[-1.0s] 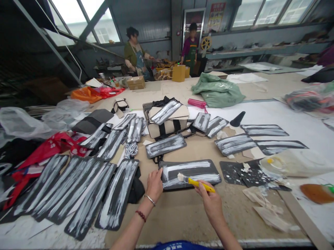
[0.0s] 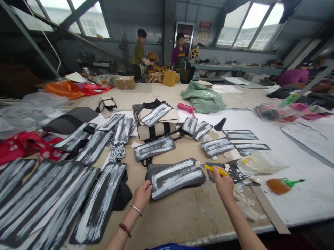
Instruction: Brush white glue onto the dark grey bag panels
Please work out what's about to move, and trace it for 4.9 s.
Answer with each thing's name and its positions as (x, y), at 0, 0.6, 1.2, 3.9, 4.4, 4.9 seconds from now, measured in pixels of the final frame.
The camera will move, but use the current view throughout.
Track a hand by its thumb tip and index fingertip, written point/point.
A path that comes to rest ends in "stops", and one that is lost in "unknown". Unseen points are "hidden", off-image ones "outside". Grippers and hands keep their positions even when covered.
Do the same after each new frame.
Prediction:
yellow-handled glue brush: (210, 168) (197, 173) (184, 188) (250, 161) (240, 168) (227, 176)
dark grey bag panel: (176, 178) (173, 178) (176, 177) (251, 196) stops
right hand: (216, 167)/(214, 166) (196, 174)/(191, 170) (186, 193)/(182, 187) (257, 166)/(252, 166) unknown

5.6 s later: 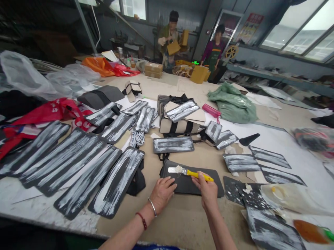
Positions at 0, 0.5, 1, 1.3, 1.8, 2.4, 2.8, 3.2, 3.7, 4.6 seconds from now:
yellow-handled glue brush: (192, 174) (235, 187) (206, 187) (185, 191) (199, 194) (214, 198) (206, 198) stops
left hand: (171, 192)/(177, 186) (170, 191)/(177, 187) (163, 187)/(169, 184) (160, 184)/(168, 181) (168, 189)/(172, 183) (162, 184)/(167, 175) (161, 184)/(168, 175) (162, 183)/(169, 174) (167, 192)/(168, 192) (170, 188)/(169, 185)
right hand: (199, 172)/(198, 173) (241, 185)/(238, 193) (215, 192)/(211, 189) (194, 192)/(191, 191) unknown

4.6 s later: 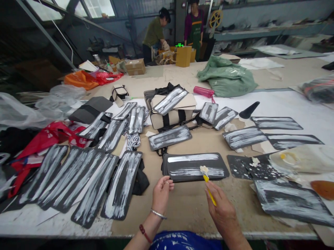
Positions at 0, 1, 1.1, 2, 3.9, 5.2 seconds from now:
yellow-handled glue brush: (207, 181) (174, 174) (172, 176) (236, 168) (244, 195) hidden
dark grey bag panel: (196, 167) (195, 167) (194, 168) (193, 172) (186, 184) (203, 137)
left hand: (170, 180)/(169, 178) (172, 179)/(173, 177) (171, 179)/(172, 177) (169, 184)/(170, 182) (162, 196)/(162, 193) (182, 139)/(184, 135)
right hand: (207, 193)/(205, 183) (179, 185)/(172, 176) (177, 187)/(169, 179) (242, 169)/(238, 167) (249, 197)/(246, 192) unknown

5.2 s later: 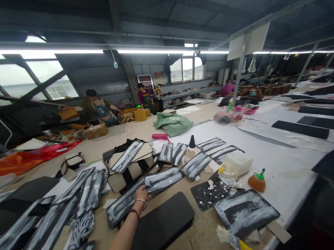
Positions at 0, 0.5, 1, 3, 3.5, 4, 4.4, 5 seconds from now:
yellow-handled glue brush: hidden hidden (210, 229) (221, 170) (213, 181) (201, 197) (139, 227) (139, 244)
dark grey bag panel: (164, 180) (164, 172) stops
left hand: (145, 192)/(147, 186) (146, 168)/(145, 169) (128, 206)/(129, 199) unknown

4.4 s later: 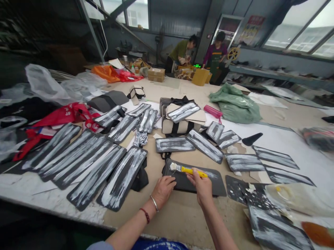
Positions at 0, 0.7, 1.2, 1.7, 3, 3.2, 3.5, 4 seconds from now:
yellow-handled glue brush: (187, 170) (186, 179) (185, 187) (230, 198) (222, 189) (215, 189) (224, 186) (201, 187)
left hand: (173, 186)/(177, 184) (172, 186)/(178, 184) (165, 173)/(169, 172) (166, 179)/(171, 177) (168, 179)/(171, 176) (167, 184)/(172, 178) (166, 187)/(173, 179) (165, 184)/(169, 172)

